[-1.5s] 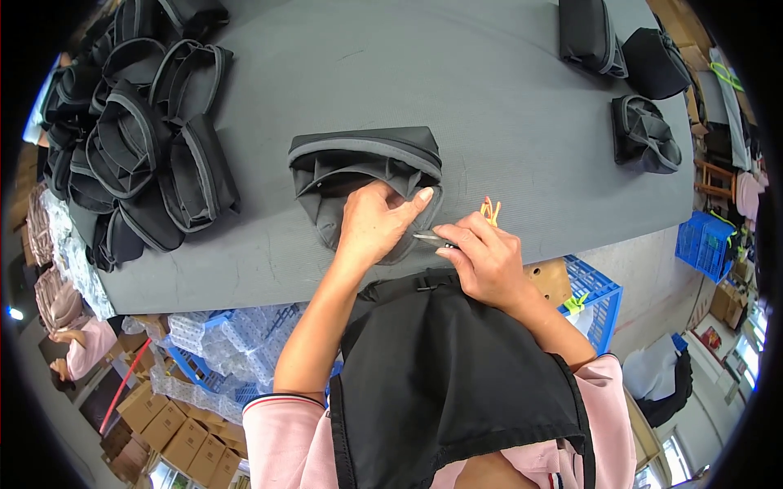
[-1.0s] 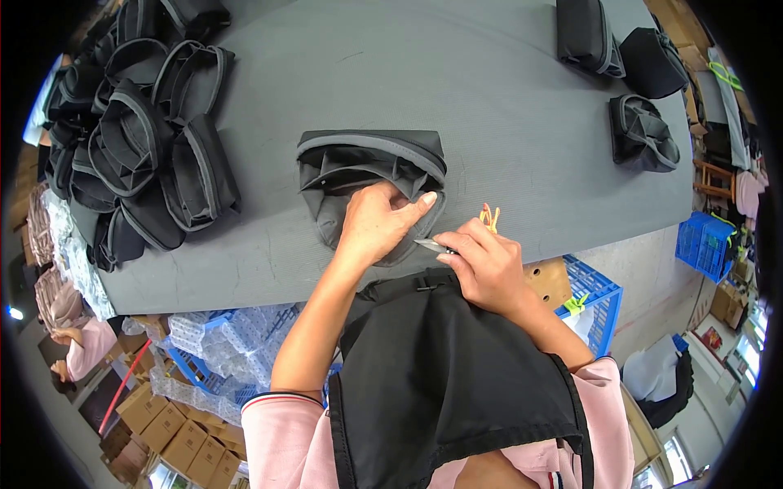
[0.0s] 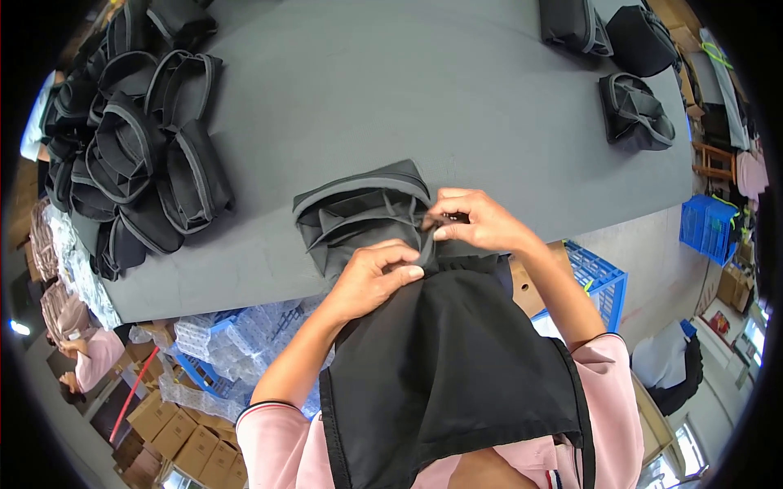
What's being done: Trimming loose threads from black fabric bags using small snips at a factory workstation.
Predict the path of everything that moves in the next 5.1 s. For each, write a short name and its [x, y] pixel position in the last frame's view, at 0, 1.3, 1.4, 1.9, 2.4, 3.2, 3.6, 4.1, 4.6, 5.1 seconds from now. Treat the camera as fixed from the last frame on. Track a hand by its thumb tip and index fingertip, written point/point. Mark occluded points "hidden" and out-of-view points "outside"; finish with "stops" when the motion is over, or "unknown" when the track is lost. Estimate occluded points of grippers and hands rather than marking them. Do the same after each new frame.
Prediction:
black zippered fabric pouch: [363, 220] [375, 221] [374, 222] [378, 223] [383, 194] [358, 210] stops
thread snips with orange cord: [450, 218] [454, 234] [462, 236] [461, 234] [458, 233] [424, 160] [471, 176] [452, 218] stops
left hand: [422, 274]/[418, 267] [415, 241]/[386, 278] [413, 239]/[382, 277] [416, 246]/[382, 282] [340, 162]/[370, 155] [433, 199]/[404, 202] [414, 180]/[388, 184] stops
right hand: [436, 245]/[425, 233] [456, 247]/[451, 228] [459, 245]/[457, 226] [459, 243]/[458, 223] [430, 243]/[450, 206] [406, 168]/[415, 169] [446, 175]/[449, 164] [451, 227]/[451, 204] stops

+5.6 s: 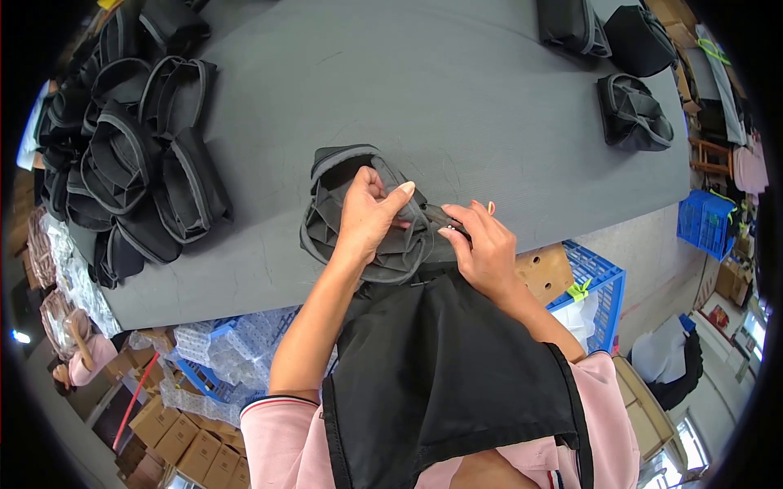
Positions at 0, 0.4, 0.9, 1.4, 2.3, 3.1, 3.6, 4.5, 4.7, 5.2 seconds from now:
black zippered fabric pouch: [363, 214] [362, 214] [363, 213] [364, 213] [362, 212] [366, 214] [369, 204] [368, 195] stops
thread snips with orange cord: [450, 221] [447, 221] [453, 218] [449, 224] [460, 214] [589, 191] [457, 197] [459, 183] [462, 185] [460, 205]
left hand: [412, 183]/[385, 188] [412, 183]/[385, 188] [413, 181]/[388, 187] [414, 182]/[388, 188] [413, 180]/[389, 186] [413, 181]/[393, 189] [428, 223]/[391, 204] [423, 189]/[401, 192] [424, 187]/[404, 187] [426, 182]/[407, 184]
right hand: [448, 230]/[452, 211] [444, 227]/[446, 208] [444, 227]/[448, 209] [446, 232]/[447, 213] [451, 219]/[455, 201] [561, 181]/[553, 185] [434, 210]/[441, 209] [434, 205]/[436, 199] [439, 203]/[439, 193] [462, 214]/[463, 196]

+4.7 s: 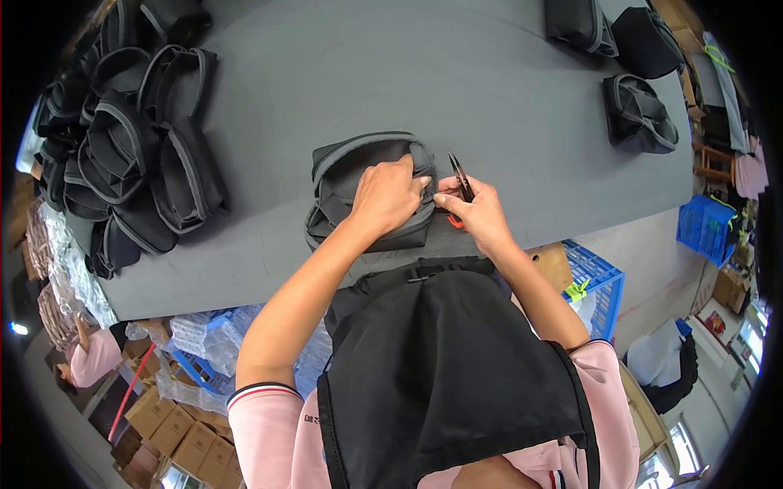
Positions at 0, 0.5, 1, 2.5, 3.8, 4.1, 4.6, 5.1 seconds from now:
black zippered fabric pouch: [369, 191] [367, 186] [367, 186] [393, 216] [397, 214] [396, 212] [399, 206] [352, 227]
thread snips with orange cord: [461, 178] [459, 199] [455, 198] [467, 196] [477, 208] [468, 222] [471, 219] [505, 203]
left hand: [422, 179]/[402, 179] [424, 174]/[405, 177] [425, 175]/[405, 176] [441, 218]/[428, 209] [431, 185]/[431, 186] [430, 175]/[432, 181] [430, 169]/[437, 172] [376, 169]/[368, 192]
right hand: [437, 196]/[437, 186] [461, 208]/[462, 189] [456, 204]/[457, 189] [467, 206]/[469, 184] [475, 217]/[476, 198] [466, 233]/[469, 212] [464, 227]/[470, 208] [490, 214]/[495, 194]

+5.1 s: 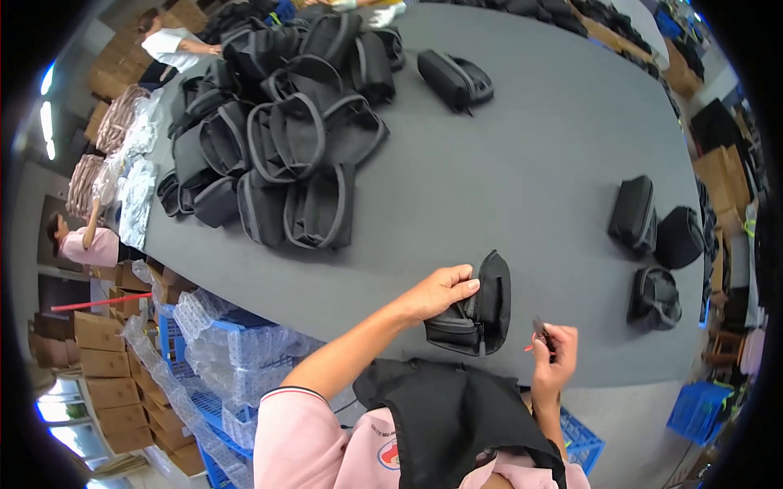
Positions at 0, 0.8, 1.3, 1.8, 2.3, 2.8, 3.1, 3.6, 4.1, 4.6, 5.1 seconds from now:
black zippered fabric pouch: [472, 309] [262, 70] [262, 78] stops
black zippered fabric pouch: [634, 215] [634, 215] [637, 217] [500, 262] [497, 269] [449, 286] [447, 288] stops
thread snips with orange cord: [544, 337] [594, 334] [651, 240] [496, 331] [555, 273] [509, 322] [510, 318] [514, 329] stops
left hand: [485, 286]/[470, 298] [289, 142]/[276, 105] [380, 143]/[385, 103] [520, 256]/[520, 254] [492, 308]/[498, 277] [482, 322]/[470, 311] [480, 317]/[466, 318] [483, 322]/[468, 315] stops
right hand: [532, 342]/[541, 330] [590, 320]/[583, 321] [637, 234]/[645, 235] [507, 329]/[505, 323] [543, 270]/[540, 272] [483, 325]/[494, 313] [491, 318]/[492, 317] [507, 334]/[515, 322] [504, 334]/[508, 325] [505, 337]/[511, 324] [508, 335]/[514, 328]

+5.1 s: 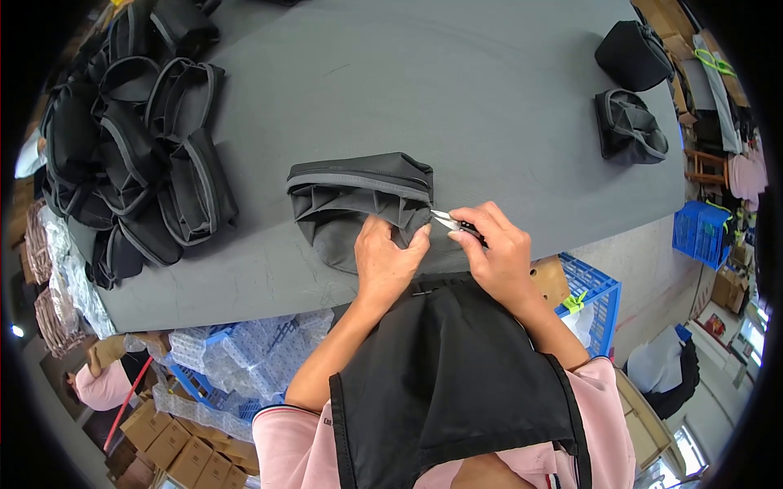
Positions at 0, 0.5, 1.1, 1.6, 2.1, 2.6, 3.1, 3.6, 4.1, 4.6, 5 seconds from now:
black zippered fabric pouch: [361, 207] [367, 209] [366, 207] [369, 212] [370, 213] [370, 234] [372, 234] [375, 242] [392, 247] stops
thread snips with orange cord: [460, 225] [470, 232] [444, 252] [454, 248] [439, 239] [476, 222] [450, 259] [462, 230] [467, 241] [460, 247] [457, 246]
left hand: [422, 230]/[404, 218] [422, 224]/[401, 236] [415, 218]/[394, 234] [414, 223]/[397, 226] [394, 266]/[394, 243] [423, 275]/[422, 255] [426, 272]/[423, 251] [445, 264]/[442, 264] [433, 269]/[434, 255] [427, 269]/[430, 246] [421, 268]/[428, 247]
right hand: [456, 232]/[459, 221] [462, 236]/[463, 224] [447, 256]/[448, 244] [435, 245]/[432, 226] [429, 243]/[420, 231] [452, 242]/[456, 213] [458, 268]/[453, 249] [446, 248]/[438, 229] [463, 249]/[462, 232] [458, 257]/[456, 234] [456, 254]/[455, 234]

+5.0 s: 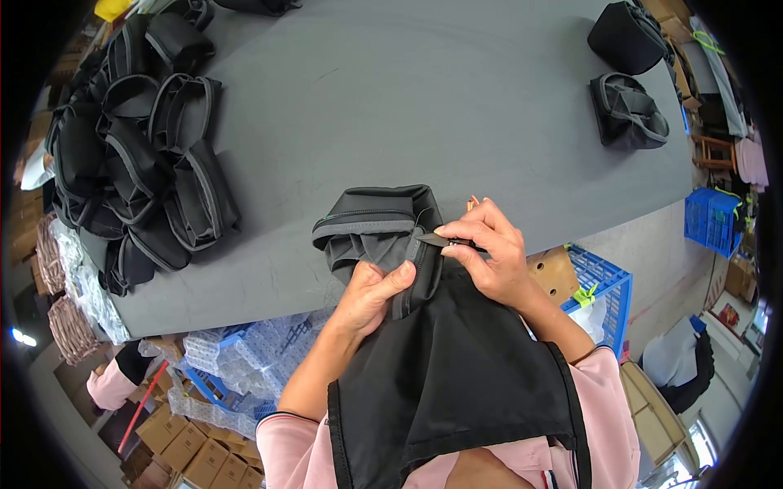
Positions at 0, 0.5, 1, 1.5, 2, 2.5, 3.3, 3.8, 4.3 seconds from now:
black zippered fabric pouch: [382, 243] [386, 243] [361, 194] [388, 206] [379, 211] [374, 237] [369, 239] [369, 238] hidden
thread snips with orange cord: [448, 241] [456, 208] [484, 216] [447, 158] [468, 220] [434, 203] [445, 220] [437, 209] [437, 209]
left hand: [411, 263]/[421, 243] [417, 263]/[425, 246] [357, 139]/[393, 153] [426, 212]/[431, 201] [437, 208]/[415, 203] [406, 192]/[394, 201] [400, 194]/[385, 214] [399, 193]/[387, 214] unknown
right hand: [447, 249]/[444, 228] [441, 216]/[444, 209] [450, 220]/[456, 185] [431, 168]/[429, 148] [442, 234]/[443, 222] [423, 216]/[418, 209] [438, 224]/[440, 209] [434, 216]/[428, 202] [440, 216]/[434, 201]

